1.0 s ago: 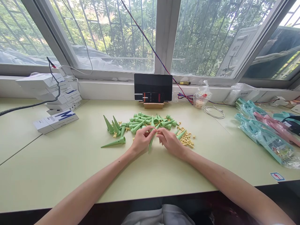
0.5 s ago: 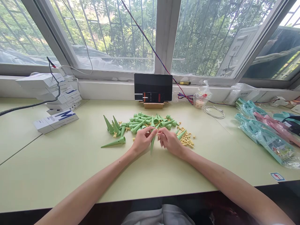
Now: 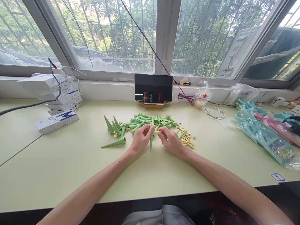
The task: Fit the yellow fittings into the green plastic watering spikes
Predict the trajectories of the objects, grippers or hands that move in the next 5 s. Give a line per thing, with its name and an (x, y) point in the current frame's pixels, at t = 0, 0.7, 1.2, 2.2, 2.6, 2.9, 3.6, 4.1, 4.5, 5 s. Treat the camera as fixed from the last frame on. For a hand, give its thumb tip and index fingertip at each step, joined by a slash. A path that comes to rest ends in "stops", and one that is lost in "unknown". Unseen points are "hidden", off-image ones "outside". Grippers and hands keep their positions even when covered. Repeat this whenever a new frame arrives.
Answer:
left hand: (155, 128)/(155, 130) (154, 127)/(153, 134) (156, 128)/(157, 130) (159, 136)/(160, 126) (158, 136)/(160, 127) (158, 134)/(159, 126) (158, 130)/(156, 126) (156, 128)/(157, 126) (156, 129)/(158, 127) (157, 131)/(159, 129)

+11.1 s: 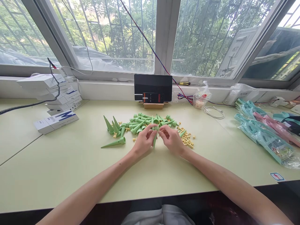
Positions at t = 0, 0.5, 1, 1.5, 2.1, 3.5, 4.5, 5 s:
right hand: (159, 132)/(159, 133) (159, 135)/(157, 133) (160, 135)/(157, 134) (162, 132)/(158, 132) (160, 131)/(161, 132) (159, 134)/(159, 133) (160, 135)/(160, 137) (160, 135)/(162, 139)

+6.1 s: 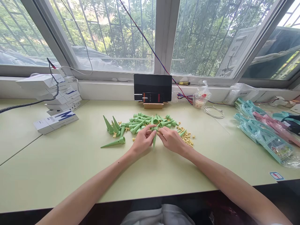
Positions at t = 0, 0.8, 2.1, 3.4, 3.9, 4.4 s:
right hand: (158, 134)/(159, 135) (158, 135)/(159, 136) (159, 134)/(162, 138) (162, 130)/(165, 137) (163, 130)/(165, 137) (160, 131)/(159, 132)

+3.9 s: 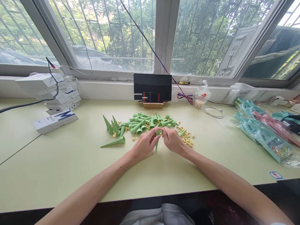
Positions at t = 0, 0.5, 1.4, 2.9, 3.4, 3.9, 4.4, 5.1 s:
left hand: (158, 137)/(161, 130) (158, 132)/(159, 127) (156, 129)/(157, 127) (158, 133)/(159, 127) (158, 134)/(160, 127) (157, 130)/(158, 124) (156, 129)/(157, 125) (158, 132)/(158, 126)
right hand: (163, 129)/(165, 137) (160, 130)/(159, 132) (158, 133)/(162, 135) (160, 132)/(163, 139) (161, 129)/(163, 140) (159, 130)/(160, 137) (159, 134)/(158, 132) (161, 133)/(161, 137)

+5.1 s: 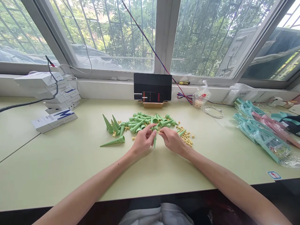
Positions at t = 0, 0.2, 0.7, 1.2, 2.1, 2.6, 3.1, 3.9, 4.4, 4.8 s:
left hand: (157, 132)/(158, 126) (158, 133)/(159, 126) (159, 133)/(160, 126) (159, 134)/(161, 127) (159, 136)/(162, 128) (158, 136)/(163, 130) (159, 133)/(160, 126) (156, 129)/(158, 124) stops
right hand: (160, 133)/(161, 136) (161, 132)/(162, 137) (162, 131)/(162, 135) (162, 130)/(163, 131) (163, 129)/(162, 128) (162, 130)/(162, 129) (161, 128)/(161, 132) (160, 131)/(164, 138) stops

